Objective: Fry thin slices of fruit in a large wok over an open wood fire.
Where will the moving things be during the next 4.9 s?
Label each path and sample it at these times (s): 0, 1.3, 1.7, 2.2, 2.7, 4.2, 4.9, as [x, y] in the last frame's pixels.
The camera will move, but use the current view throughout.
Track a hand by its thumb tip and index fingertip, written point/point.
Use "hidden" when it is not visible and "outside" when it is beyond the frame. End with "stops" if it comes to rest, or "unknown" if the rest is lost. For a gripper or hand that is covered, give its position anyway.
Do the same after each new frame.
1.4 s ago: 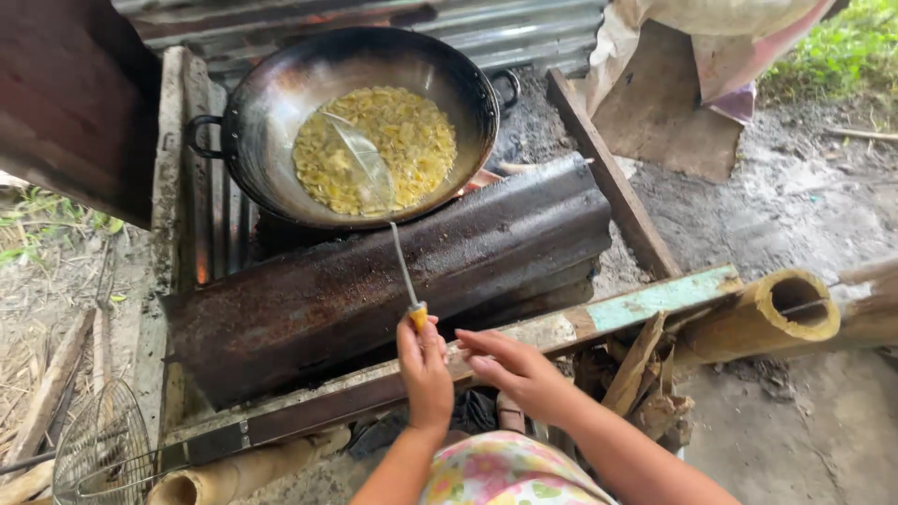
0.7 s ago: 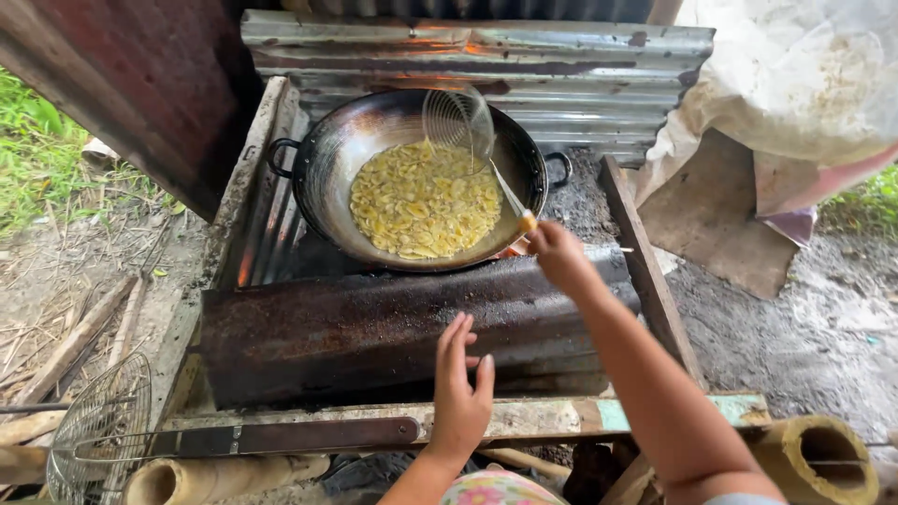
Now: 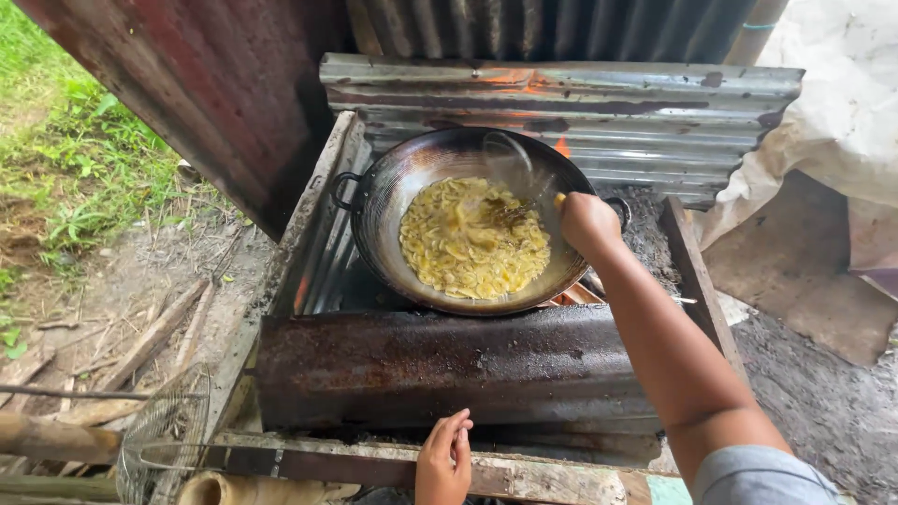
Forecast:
wire skimmer with yellow handle: [525, 174] [496, 210] [510, 231] [508, 231] [500, 251] [462, 257] [466, 266]
left hand: [463, 432]/[465, 411] [448, 438]/[455, 425] [448, 437]/[454, 426] [451, 436]/[456, 429] [444, 439]/[450, 432] [452, 426]/[458, 424] [522, 315]/[507, 308]
right hand: [564, 212]/[567, 217] [524, 226]/[529, 234] [542, 267]/[549, 272] [536, 260]/[542, 271] [538, 294]/[538, 284] [505, 285]/[508, 285] [509, 337]/[511, 307]

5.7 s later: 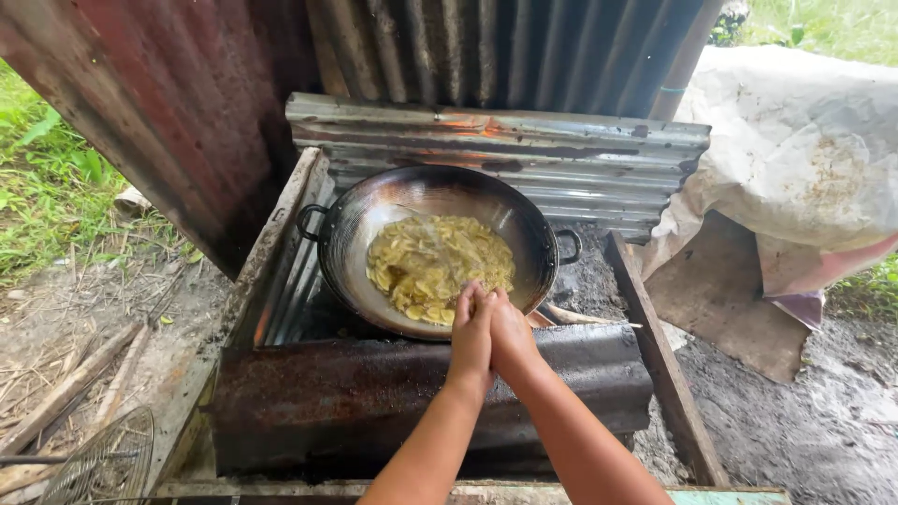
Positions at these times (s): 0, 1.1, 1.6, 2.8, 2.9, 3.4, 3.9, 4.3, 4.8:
wire skimmer with yellow handle: [441, 255] [473, 283] [485, 246] [490, 220] [495, 243] [476, 255] [479, 244] [454, 254] [477, 266]
left hand: [489, 288]/[479, 276] [533, 306]/[517, 296] [559, 292]/[515, 273] [525, 289]/[487, 279] [524, 291]/[487, 280] [532, 296]/[496, 284] [519, 298]/[487, 288] [515, 303]/[488, 298] [526, 316]/[499, 307]
right hand: [474, 312]/[473, 294] [521, 327]/[514, 314] [511, 287]/[515, 276] [515, 253]/[512, 243] [495, 264]/[494, 255] [518, 288]/[512, 274] [498, 251]/[493, 243] [504, 294]/[495, 272] [523, 312]/[516, 281]

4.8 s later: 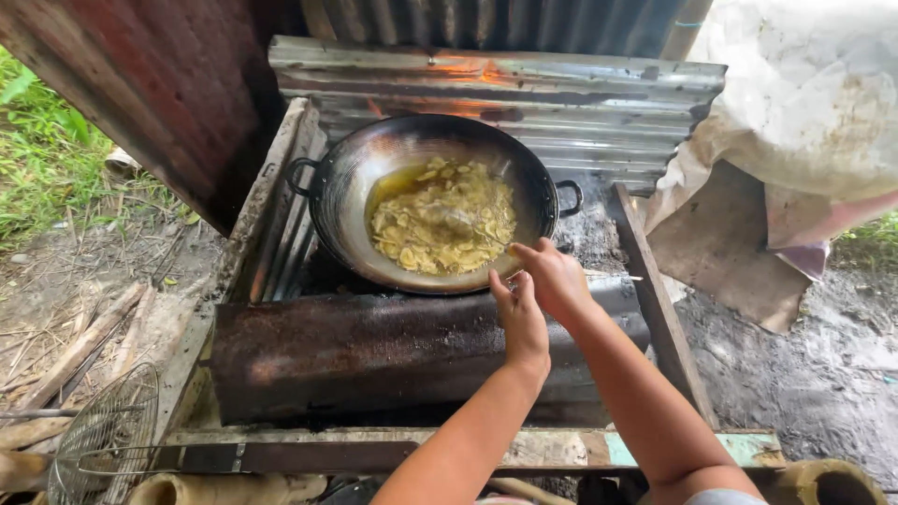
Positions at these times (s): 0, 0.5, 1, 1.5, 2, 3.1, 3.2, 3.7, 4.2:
wire skimmer with yellow handle: [474, 230] [479, 225] [479, 205] [481, 214] [476, 231] [477, 230] [474, 212] [452, 208] [468, 224]
left hand: [523, 279]/[496, 272] [518, 287]/[487, 280] [506, 287]/[479, 280] [521, 288]/[493, 282] [521, 290]/[495, 282] [512, 280]/[485, 272] [505, 278]/[479, 271] [496, 280]/[469, 275] [508, 280]/[484, 273]
right hand: [521, 276]/[513, 245] [512, 243]/[513, 234] [517, 224]/[515, 213] [540, 250]/[529, 234] [551, 280]/[533, 258] [518, 229]/[515, 223] [516, 229]/[514, 220] [500, 224]/[495, 214] [531, 266]/[520, 249]

